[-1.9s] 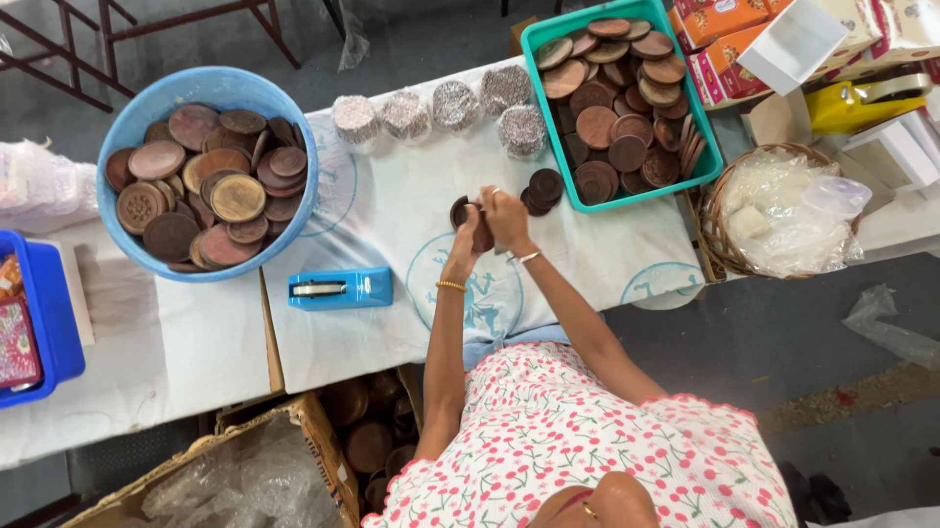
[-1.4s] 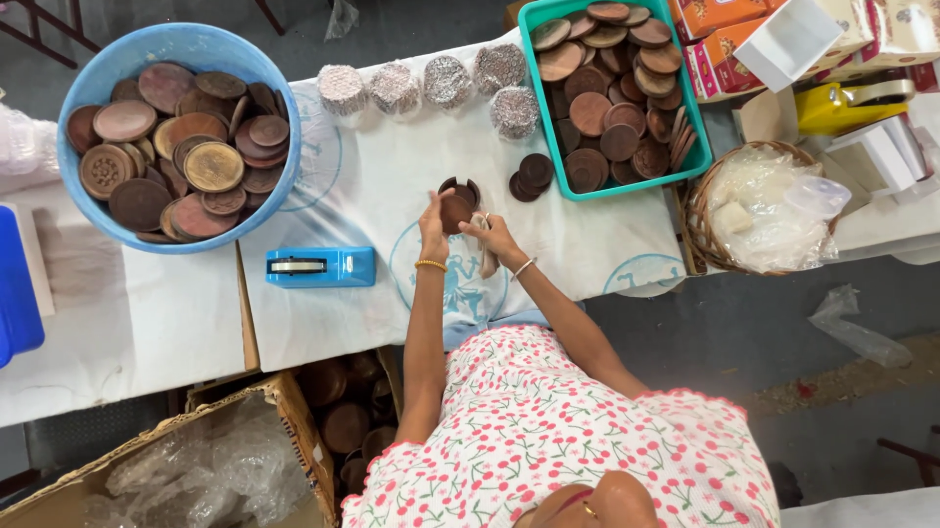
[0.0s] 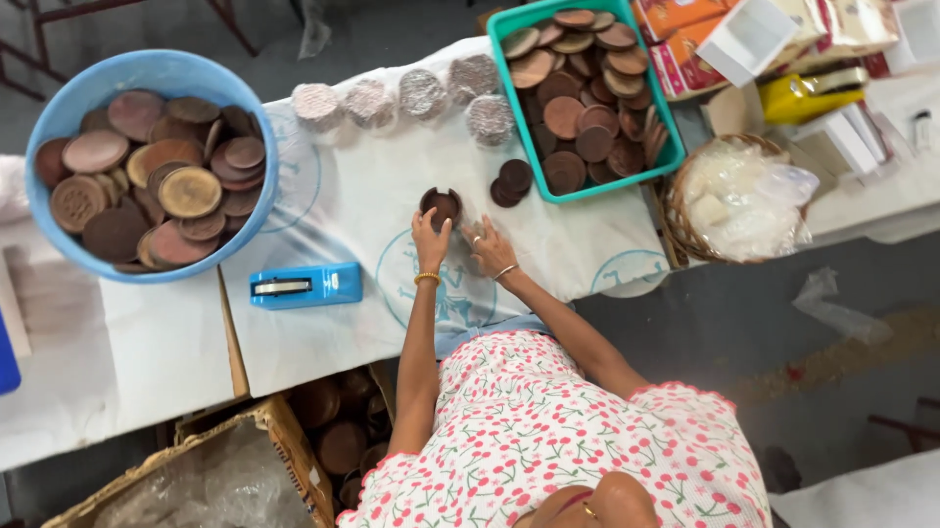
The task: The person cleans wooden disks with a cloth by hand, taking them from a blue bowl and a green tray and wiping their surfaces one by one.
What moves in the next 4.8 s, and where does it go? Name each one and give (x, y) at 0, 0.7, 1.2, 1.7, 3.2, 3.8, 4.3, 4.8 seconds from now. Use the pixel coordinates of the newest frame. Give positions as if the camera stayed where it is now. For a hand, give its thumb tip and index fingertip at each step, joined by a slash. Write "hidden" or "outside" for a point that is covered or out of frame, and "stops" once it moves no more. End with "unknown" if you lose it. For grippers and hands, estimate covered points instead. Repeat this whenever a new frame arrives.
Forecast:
round notched wooden coaster holder: (441, 208) (442, 187) stops
small beige wiping cloth: (473, 235) (520, 155) (515, 173) (450, 211) (449, 187) (471, 178) (462, 181) (447, 193)
dark brown wooden disk: (515, 176) (517, 167) (514, 173) (458, 199) (449, 195) (453, 192) (453, 197) hidden
left hand: (450, 217)/(434, 205) (426, 223)/(418, 216) (451, 197)/(451, 189) (414, 183)/(460, 169) (426, 168)/(471, 161) (426, 167)/(467, 157) (430, 174)/(460, 171) (438, 174)/(462, 172)
right hand: (474, 257)/(463, 224) (514, 169)/(517, 149) (512, 179)/(518, 177) (445, 226)/(435, 200) (458, 191)/(450, 168) (468, 186)/(459, 164) (461, 186)/(453, 166) (451, 195)/(443, 176)

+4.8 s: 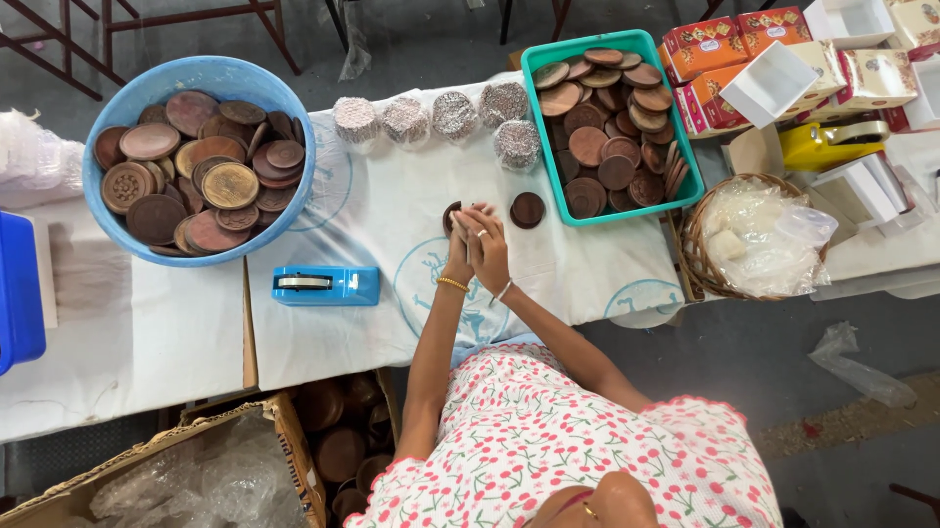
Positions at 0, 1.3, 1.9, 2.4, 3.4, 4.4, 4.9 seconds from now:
small beige wiping cloth: (466, 226) (460, 253) (458, 237) (476, 238) (482, 219) (514, 213) (532, 224)
left hand: (457, 208)/(480, 209) (430, 206)/(469, 189) (424, 212)/(478, 194) (436, 212)/(453, 197) (412, 252)/(406, 242) (427, 261)/(429, 253) (449, 242)/(452, 235)
right hand: (469, 228)/(464, 210) (462, 249)/(446, 225) (458, 237)/(443, 215) (470, 230)/(475, 211) (483, 222)/(478, 214) (508, 216)/(510, 197) (519, 237)/(535, 216)

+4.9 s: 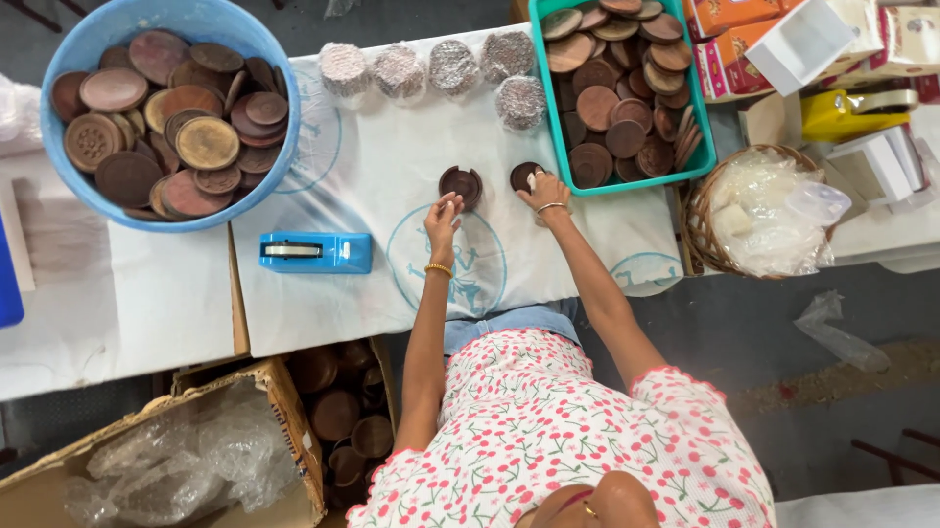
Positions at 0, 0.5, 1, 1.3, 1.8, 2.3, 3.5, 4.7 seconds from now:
small beige wiping cloth: (535, 180) (524, 188) (540, 191) (500, 222) (461, 211) (458, 191) (472, 180) (461, 200)
dark brown wooden disk: (526, 177) (525, 175) (530, 180) (482, 214) (484, 201) (479, 194) (468, 198) (470, 186)
left hand: (448, 202)/(451, 193) (477, 200)/(481, 194) (469, 198)/(474, 193) (458, 188)/(491, 188) (441, 183)/(488, 175) (453, 170)/(481, 158) (458, 171)/(490, 160) (439, 171)/(471, 154)
right hand: (520, 194)/(538, 172) (520, 189)/(529, 181) (517, 197)/(540, 180) (489, 221)/(503, 192) (467, 223)/(462, 198) (467, 217)/(461, 194) (479, 194)/(467, 174) (461, 215)/(452, 200)

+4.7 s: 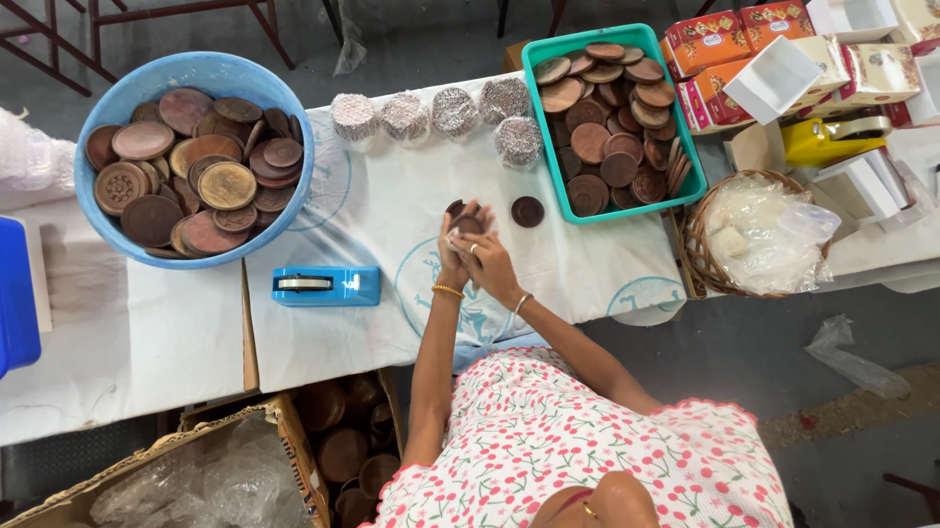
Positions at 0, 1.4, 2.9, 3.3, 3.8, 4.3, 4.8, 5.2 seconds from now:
small beige wiping cloth: (461, 239) (473, 238) (469, 226) (497, 248) (469, 229) (470, 232) (545, 209) (529, 228)
dark brown wooden disk: (527, 211) (527, 211) (527, 211) (527, 211) (527, 211) (527, 211) (527, 211) (526, 237)
left hand: (440, 214)/(471, 198) (447, 222)/(465, 214) (455, 225)/(468, 217) (452, 219)/(465, 213) (438, 234)/(433, 227) (458, 243)/(462, 228) (472, 258)/(470, 238) (479, 256)/(470, 234)
right hand: (461, 253)/(453, 239) (473, 247)/(476, 244) (469, 244)/(465, 218) (488, 230)/(490, 219) (481, 238)/(472, 226) (479, 236)/(476, 233) (550, 216)/(547, 202) (513, 247)/(530, 227)

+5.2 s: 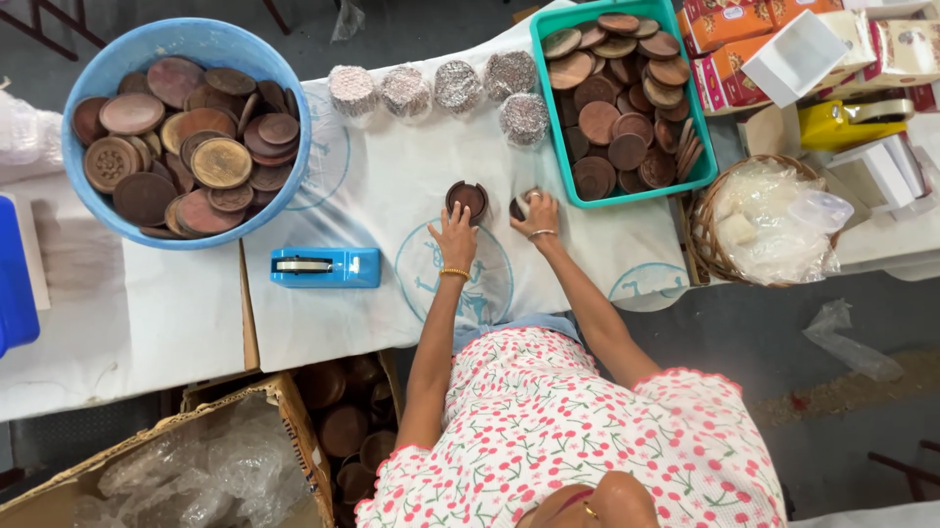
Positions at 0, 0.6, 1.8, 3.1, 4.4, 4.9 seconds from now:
small beige wiping cloth: (527, 199) (446, 212) (469, 191) (469, 213) stops
dark brown wooden disk: (521, 208) (466, 196) (448, 197) (450, 201) (452, 192) (453, 192)
left hand: (475, 228)/(466, 205) (415, 193)/(470, 177) (423, 180)/(461, 163) (430, 186)/(464, 177) (439, 187)/(452, 179) (441, 188)/(453, 176)
right hand: (511, 219)/(528, 198) (451, 228)/(443, 199) (472, 207)/(463, 189) (468, 213)/(469, 203) (476, 190)/(476, 161) (462, 191)/(465, 163)

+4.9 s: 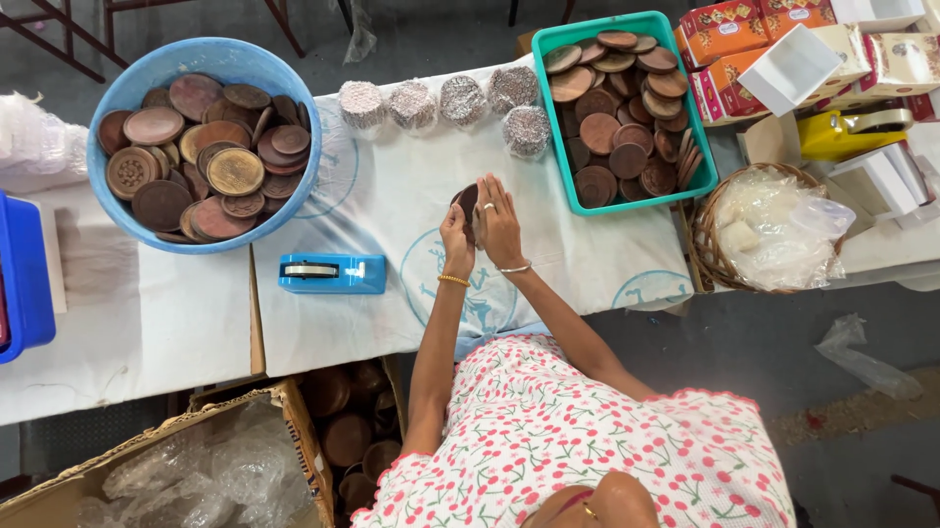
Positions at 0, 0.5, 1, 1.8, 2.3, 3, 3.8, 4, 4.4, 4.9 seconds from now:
small beige wiping cloth: (479, 223) (487, 211) (503, 221) (480, 225) (494, 224) (464, 234) (491, 259) (485, 262) (484, 252) (506, 276)
dark brown wooden disk: (468, 205) (473, 216) (483, 219) (469, 207) (473, 216) (472, 220) (473, 232) (475, 234) (468, 221) (468, 221)
left hand: (455, 203)/(466, 191) (466, 207)/(478, 200) (468, 211)/(474, 207) (454, 211)/(456, 201) (458, 215)/(464, 206) (433, 213)/(476, 196) (444, 216)/(467, 208) (452, 216)/(468, 209) (431, 229)/(418, 220) (492, 259)/(481, 221)
right hand: (476, 204)/(479, 177) (487, 199)/(482, 185) (502, 208)/(495, 192) (480, 219)/(494, 189) (493, 206)/(502, 191) (468, 239)/(455, 224) (496, 237)/(493, 236) (482, 244)/(484, 254) (481, 226)/(494, 239) (503, 259)/(509, 259)

